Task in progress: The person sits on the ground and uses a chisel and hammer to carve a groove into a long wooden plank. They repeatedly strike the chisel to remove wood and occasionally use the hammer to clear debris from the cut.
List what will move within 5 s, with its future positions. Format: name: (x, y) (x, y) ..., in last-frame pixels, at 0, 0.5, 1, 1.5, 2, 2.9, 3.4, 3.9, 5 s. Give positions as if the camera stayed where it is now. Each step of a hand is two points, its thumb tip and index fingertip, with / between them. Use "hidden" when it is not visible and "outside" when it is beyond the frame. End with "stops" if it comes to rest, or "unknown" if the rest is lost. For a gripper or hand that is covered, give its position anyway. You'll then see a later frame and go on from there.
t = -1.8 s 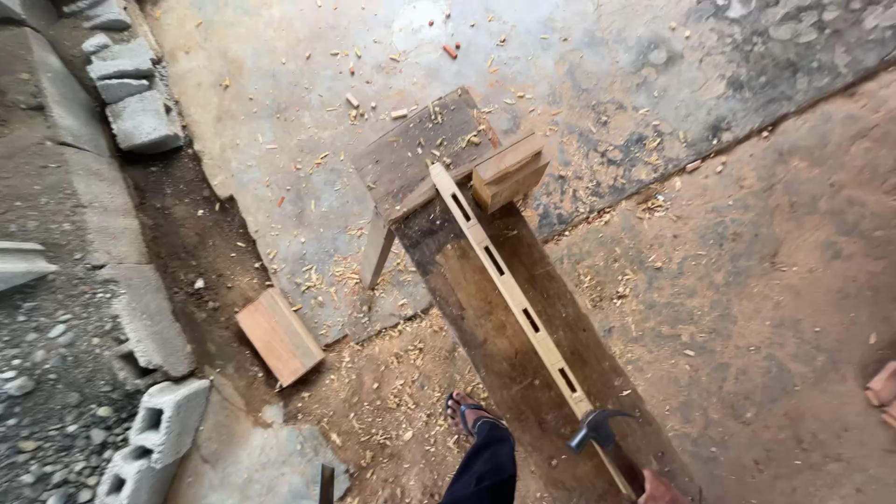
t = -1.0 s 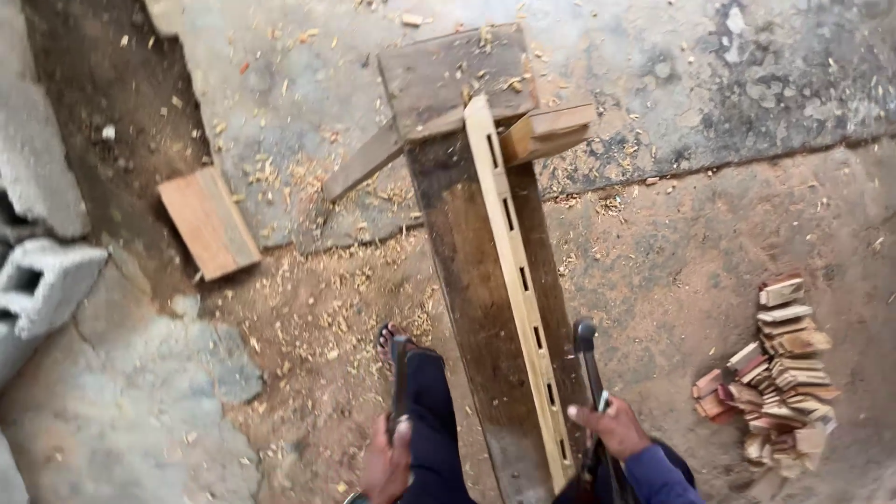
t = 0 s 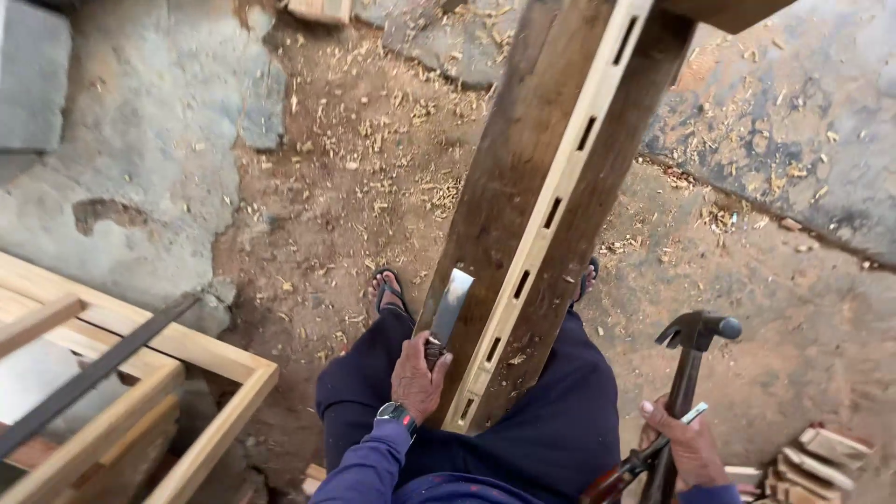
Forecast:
claw hammer: (679, 403) (599, 420) (557, 477) (562, 502) (599, 494) (597, 459) (609, 396) (670, 371) (670, 451)
wide flat chisel: (440, 330) (447, 366) outside stops
narrow chisel with brown handle: (637, 459) (550, 481) outside (465, 468) (511, 344) (523, 352) (517, 335) (522, 320) (517, 364)
left hand: (444, 363)/(423, 342) (467, 372)/(453, 341) outside (503, 489)/(498, 458) (560, 335)/(538, 329) (577, 371)/(553, 350) (564, 331)/(551, 328) (565, 323)/(549, 318) (566, 371)/(539, 364)
right hand: (637, 414)/(650, 422) (578, 426)/(581, 431) (574, 454)/(548, 466) (588, 479)/(545, 493) (566, 500)/(559, 499) (587, 479)/(579, 465) (597, 388)/(609, 399) (637, 364)/(648, 387) (614, 465)/(630, 465)

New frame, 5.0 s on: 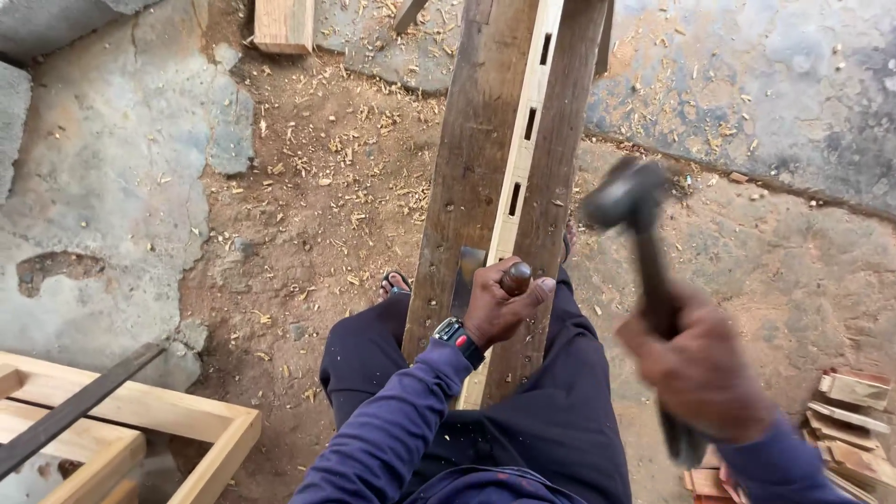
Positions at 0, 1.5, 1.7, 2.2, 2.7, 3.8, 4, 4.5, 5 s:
claw hammer: (658, 294) (677, 202) (565, 325) (531, 367) (570, 318) (640, 408) (578, 418) (554, 448) (553, 429)
narrow chisel with brown handle: (507, 294) (499, 284) (489, 286) (389, 339) (457, 338) (483, 348) (487, 355) (473, 382) (481, 372)
left hand: (552, 283)/(527, 290) (535, 273)/(521, 280) (529, 288)/(522, 290) (446, 315)/(431, 320) (497, 328)/(477, 337) (534, 350)/(508, 351) (533, 366)/(512, 357) (533, 399)/(511, 376) (522, 394)/(520, 373)
right hand: (616, 329)/(631, 325) (617, 270)/(629, 265) (565, 349)/(567, 336) (490, 381)/(518, 373) (549, 308)/(559, 323) (632, 419)/(615, 410) (592, 441)/(595, 417) (589, 489)/(604, 457) (543, 454)/(570, 446)

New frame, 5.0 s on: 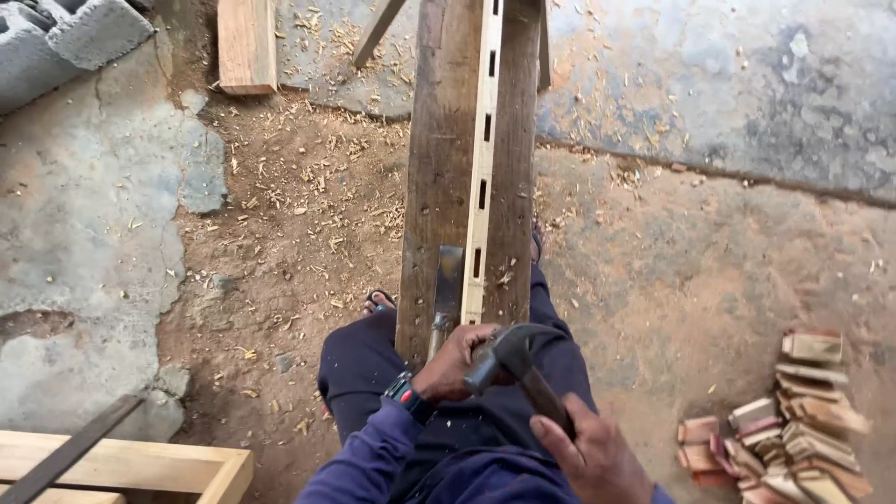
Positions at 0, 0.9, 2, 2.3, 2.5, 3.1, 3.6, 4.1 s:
claw hammer: (546, 399) (593, 423) (587, 417) (580, 403) (569, 378) (536, 370) (546, 392) (580, 403)
narrow chisel with brown handle: (472, 350) (452, 320) (444, 322) (453, 331) (469, 342) (470, 345) (475, 354) (479, 279)
left hand: (512, 363)/(508, 345) (489, 317)/(469, 326) (481, 312)/(465, 321) (493, 321)/(473, 332) (510, 335)/(488, 341) (513, 348)/(499, 340) (499, 359)/(493, 348) (510, 288)/(497, 294)
right hand: (540, 422)/(564, 413) (565, 445)/(574, 430) (560, 439)/(563, 423) (568, 428)/(568, 418) (583, 394)/(565, 399) (546, 396)/(559, 392) (540, 411)/(557, 409) (571, 422)/(564, 443)

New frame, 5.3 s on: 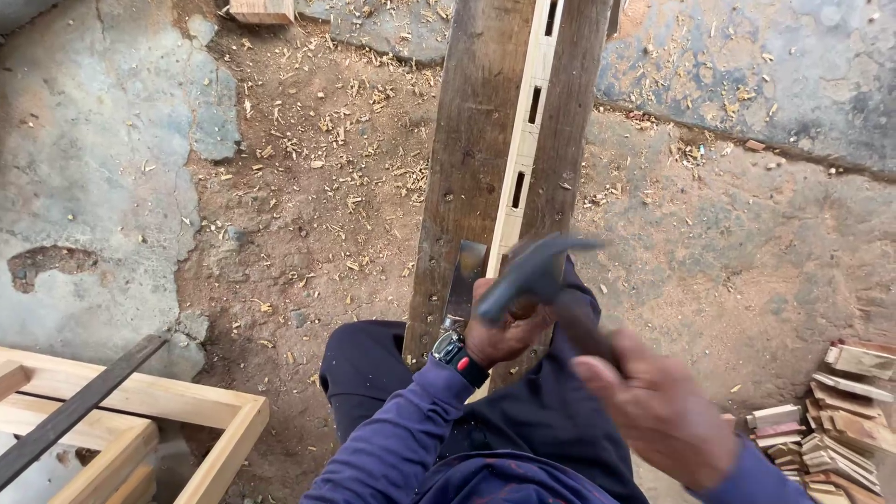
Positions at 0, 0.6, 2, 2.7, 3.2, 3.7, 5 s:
claw hammer: (588, 336) (586, 319) (647, 382) (697, 365) (780, 248) (693, 258) (653, 374)
narrow chisel with brown handle: (515, 311) (512, 307) (523, 332) (545, 307) (530, 290) (524, 284) (506, 304)
left hand: (551, 314)/(542, 308) (551, 295)/(536, 293) (572, 408)/(538, 393) (591, 310)/(561, 310) (570, 286)/(552, 290) (565, 279)/(549, 280) (554, 306)/(529, 312)
right hand: (603, 353)/(612, 352) (588, 326)/(617, 330) (606, 430)/(625, 433) (639, 393)/(661, 398) (676, 318)/(688, 322) (664, 280)/(677, 282) (627, 401)/(645, 394)

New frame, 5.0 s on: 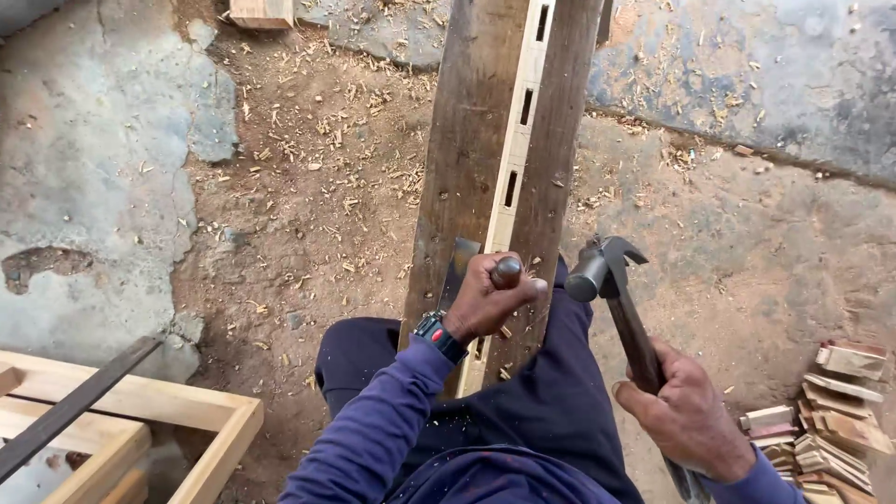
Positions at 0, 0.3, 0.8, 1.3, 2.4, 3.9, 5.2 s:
claw hammer: (641, 357) (677, 340) (737, 286) (744, 206) (577, 298) (633, 318) (583, 283)
narrow chisel with brown handle: (498, 288) (533, 322) (524, 301) (513, 274) (499, 278) (496, 273) (496, 286)
left hand: (545, 290)/(521, 297) (573, 322)/(544, 321) (562, 307)/(538, 307) (548, 275)/(533, 280) (538, 271)/(523, 267) (539, 268)/(518, 278) (530, 277)/(525, 259)
right hand: (615, 383)/(633, 376) (636, 369)/(653, 364) (662, 331)/(678, 325) (669, 275)/(682, 272) (592, 323)/(595, 307) (608, 348)/(623, 332) (609, 309)/(616, 295)

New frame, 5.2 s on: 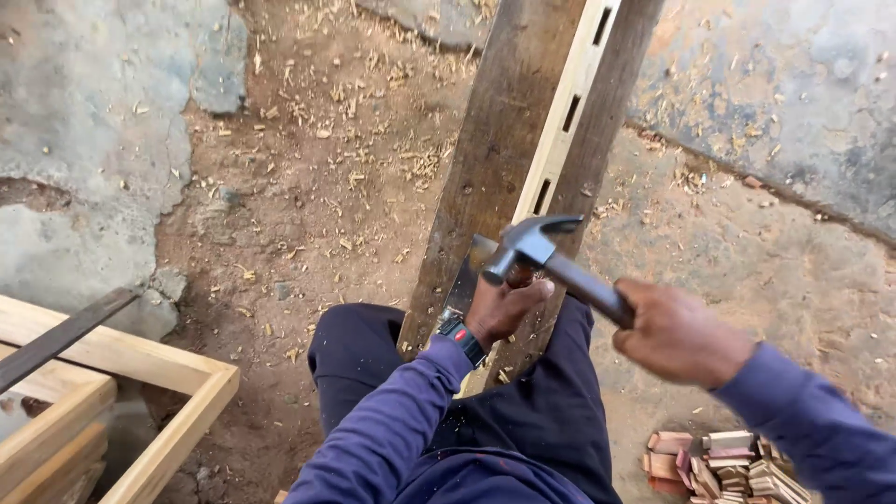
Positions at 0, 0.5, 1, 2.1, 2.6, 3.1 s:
claw hammer: (602, 298) (608, 326) (561, 364) (631, 387) (596, 425) (565, 422)
narrow chisel with brown handle: (511, 288) (509, 288) (497, 355) (481, 334) (494, 351) (487, 357)
left hand: (548, 284)/(544, 266) (537, 297)/(530, 294) (561, 396)/(545, 378) (529, 338)/(504, 338) (541, 360)/(522, 352) (542, 365)/(524, 354)
right hand: (625, 328)/(633, 315) (604, 370)/(617, 360) (531, 367)/(541, 363) (606, 381)/(607, 387) (612, 448)/(606, 434) (603, 458)/(610, 434)

